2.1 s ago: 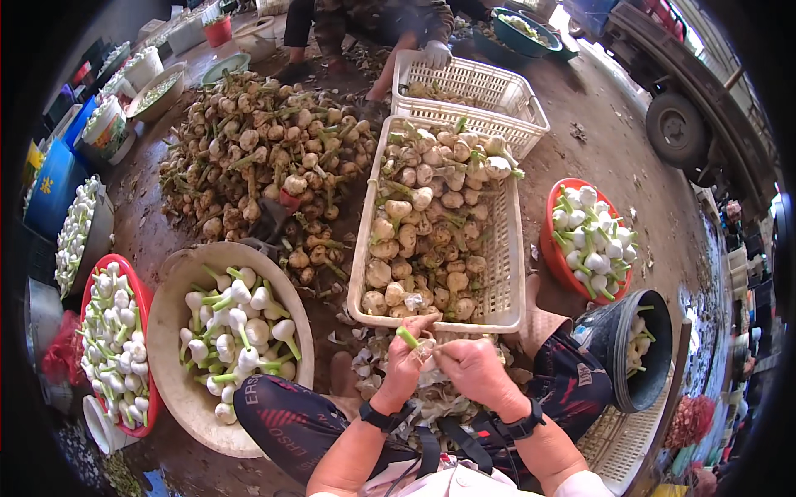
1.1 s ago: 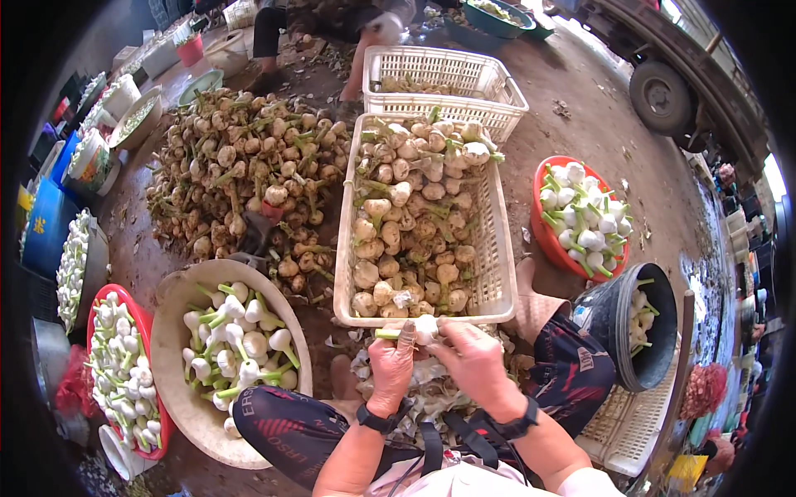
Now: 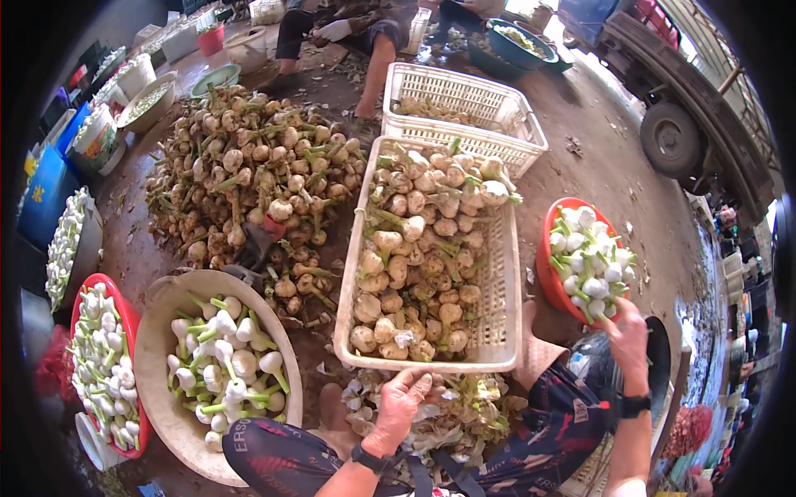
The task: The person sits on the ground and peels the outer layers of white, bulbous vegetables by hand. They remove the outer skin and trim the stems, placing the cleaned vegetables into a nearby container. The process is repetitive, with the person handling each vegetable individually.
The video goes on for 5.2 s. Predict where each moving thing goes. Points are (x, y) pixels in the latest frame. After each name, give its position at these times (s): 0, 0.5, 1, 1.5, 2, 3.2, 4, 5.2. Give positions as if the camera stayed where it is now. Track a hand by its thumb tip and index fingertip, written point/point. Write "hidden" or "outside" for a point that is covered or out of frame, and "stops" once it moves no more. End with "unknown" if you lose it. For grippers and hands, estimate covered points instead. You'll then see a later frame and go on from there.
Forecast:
garlic bulb with green stem: hidden (410, 279) (411, 378) (434, 382) (479, 384) (413, 377) (453, 387) (444, 373)
left hand: (428, 377)/(434, 371) (406, 371)/(413, 362) (403, 372)/(398, 367) (406, 375)/(406, 373) (440, 418)/(442, 401) (433, 383)/(408, 360) (457, 402)/(461, 379) (440, 398)/(450, 379)
right hand: (603, 320)/(616, 297) (409, 287)/(414, 264) (427, 394)/(412, 373) (444, 372)/(430, 370) (500, 385)/(488, 361) (428, 400)/(437, 371) (460, 392)/(458, 382) (471, 365)/(462, 365)

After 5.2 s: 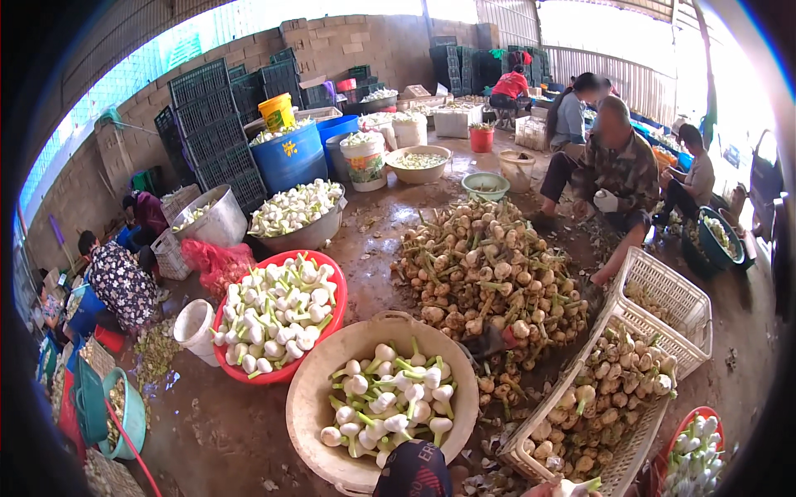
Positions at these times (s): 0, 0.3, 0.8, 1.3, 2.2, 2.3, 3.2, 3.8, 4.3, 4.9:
garlic bulb with green stem: (570, 490) (563, 491) outside outside (527, 489) (530, 492) outside outside outside outside
garlic bulb with thick green stem: hidden hidden hidden hidden (592, 470) (592, 470) (562, 492) outside outside outside
left hand: outside/(573, 493) (561, 486)/(571, 476) (550, 478)/(566, 487) (557, 494)/(566, 481) (535, 468)/(543, 466) (539, 470)/(546, 469) (546, 495)/(560, 491) outside (538, 495)/(544, 494) (549, 484)/(558, 480)
right hand: (586, 494)/(578, 494) outside/(568, 494) (607, 494)/(602, 492) outside (576, 492)/(577, 481) (589, 475)/(591, 467) outside/(575, 482) outside outside outside/(597, 494)

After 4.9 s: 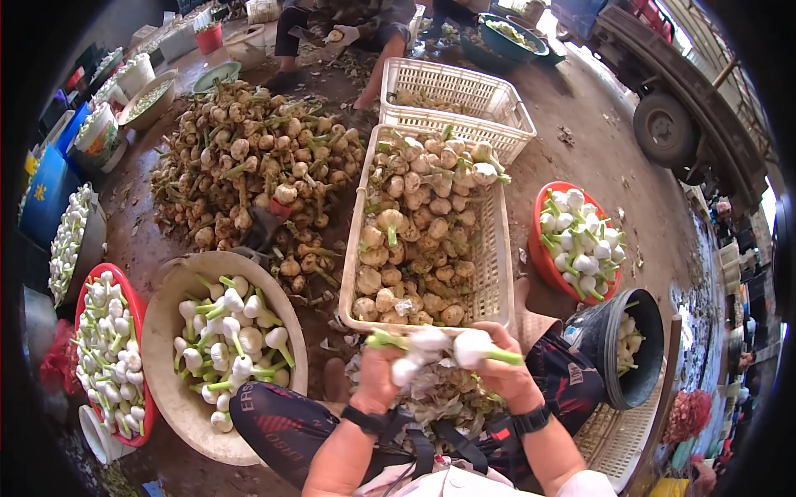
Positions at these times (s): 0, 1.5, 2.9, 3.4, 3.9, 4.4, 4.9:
garlic bulb with green stem: (405, 369) (427, 380) (422, 316) hidden hidden hidden hidden
garlic bulb with thick green stem: (473, 348) (442, 346) (427, 346) hidden hidden hidden hidden
garlic bulb with long green stem: hidden hidden hidden (440, 234) (425, 302) (421, 360) (440, 355)
left hand: (410, 339)/(416, 330) (426, 344)/(437, 340) (376, 331)/(395, 323) (408, 337)/(416, 334) (395, 325)/(398, 309) (410, 345)/(416, 332) (415, 361)/(418, 351)
right hand: (477, 365)/(473, 325) (449, 353)/(450, 326) (414, 318)/(419, 294) (427, 240)/(433, 214) (422, 329)/(435, 277) (434, 374)/(416, 363) (441, 350)/(437, 332)

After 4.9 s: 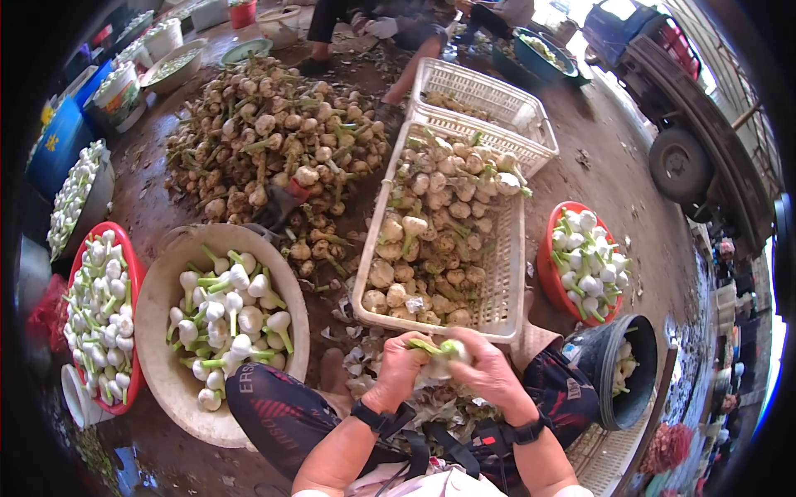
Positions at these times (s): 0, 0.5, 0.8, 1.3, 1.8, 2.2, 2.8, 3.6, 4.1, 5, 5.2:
garlic bulb with long green stem: (453, 355) (456, 354) (452, 356) (429, 332) (434, 337) (412, 328) (342, 318) hidden hidden hidden hidden
large garlic bulb with green stem: (414, 226) (414, 226) (414, 226) (414, 226) (414, 226) (414, 226) (414, 226) (435, 253) (419, 327) (493, 349) (469, 354)
left hand: (426, 359)/(432, 349) (454, 358)/(464, 346) (460, 368)/(456, 346) (412, 330)/(437, 322) (427, 334)/(432, 318) (407, 326)/(414, 318) (314, 320)/(353, 303) (416, 323)/(414, 311) (401, 328)/(410, 319) (425, 360)/(431, 348) (462, 367)/(465, 344)
right hand: (455, 351)/(453, 332) (463, 374)/(472, 331) (472, 365)/(471, 351) (436, 395)/(445, 394) (452, 341)/(455, 335) (450, 363)/(453, 363) (441, 362)/(440, 366) (429, 268)/(424, 246) (429, 348)/(428, 319) (494, 369)/(500, 328) (465, 374)/(483, 338)

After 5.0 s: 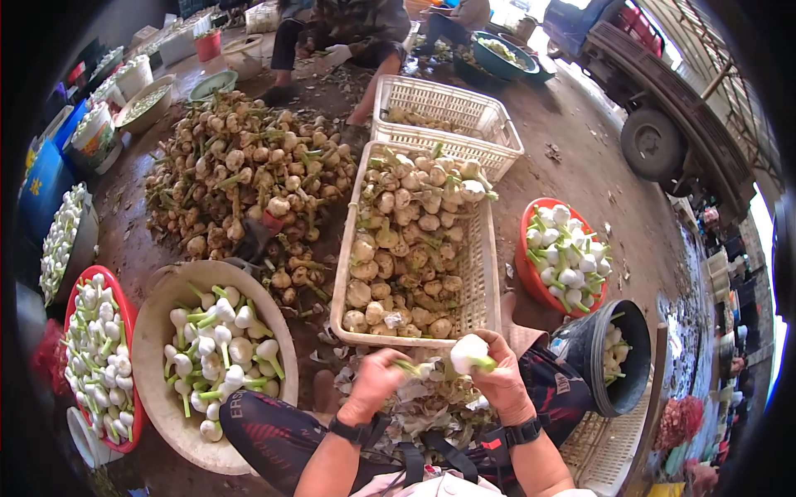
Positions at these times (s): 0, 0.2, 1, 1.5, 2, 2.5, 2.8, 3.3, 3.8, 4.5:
large garlic bulb with green stem: (469, 354) (448, 362) (416, 350) (307, 334) (213, 365) stops
garlic bulb with short stem: hidden hidden hidden hidden (372, 255) (395, 336) (410, 348) (404, 355) (407, 361) (409, 359)
left hand: (406, 372)/(411, 360) (440, 375)/(442, 352) (398, 357)/(410, 338) (279, 345)/(302, 323) (348, 328)/(357, 320) (401, 344)/(390, 317) (416, 358)/(408, 331) (401, 356)/(411, 330) (410, 366)/(409, 322) (407, 367)/(415, 342)
right hand: (472, 373)/(474, 333) (445, 381)/(458, 345) (448, 336)/(445, 339) (412, 386)/(401, 373) (369, 261)/(372, 255) (419, 345)/(416, 323) (425, 355)/(427, 345) (442, 354)/(442, 342) (423, 358)/(421, 349) (449, 334)/(440, 333)

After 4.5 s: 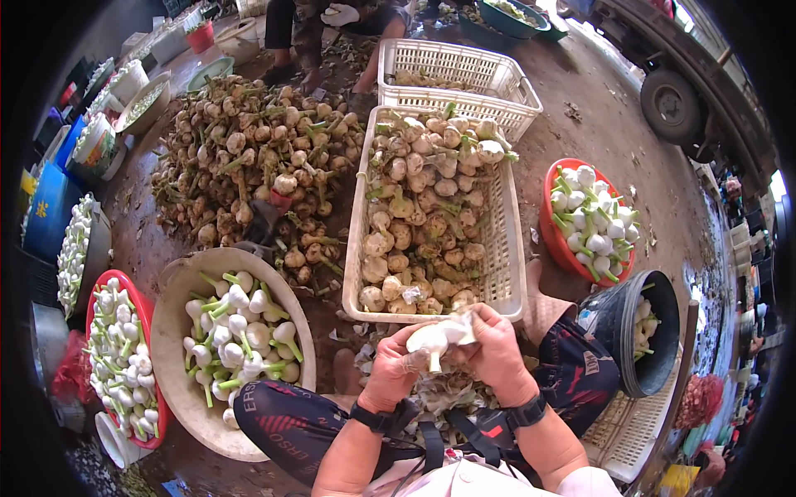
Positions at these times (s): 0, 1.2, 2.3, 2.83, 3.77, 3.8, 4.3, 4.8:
garlic bulb with green stem: hidden hidden (416, 260) (420, 341) (434, 338) (433, 339) (438, 325) (438, 333)
left hand: (425, 351)/(434, 322) (400, 322)/(410, 319) (401, 314)/(400, 302) (409, 330)/(410, 316) (416, 330)/(418, 317) (416, 331)/(417, 318) (409, 331)/(417, 317) (418, 333)/(425, 320)
right hand: (471, 313)/(461, 312) (427, 341)/(433, 312) (416, 274)/(417, 250) (437, 356)/(423, 346) (446, 347)/(440, 329) (446, 347)/(439, 331) (441, 343)/(446, 310) (457, 310)/(435, 329)

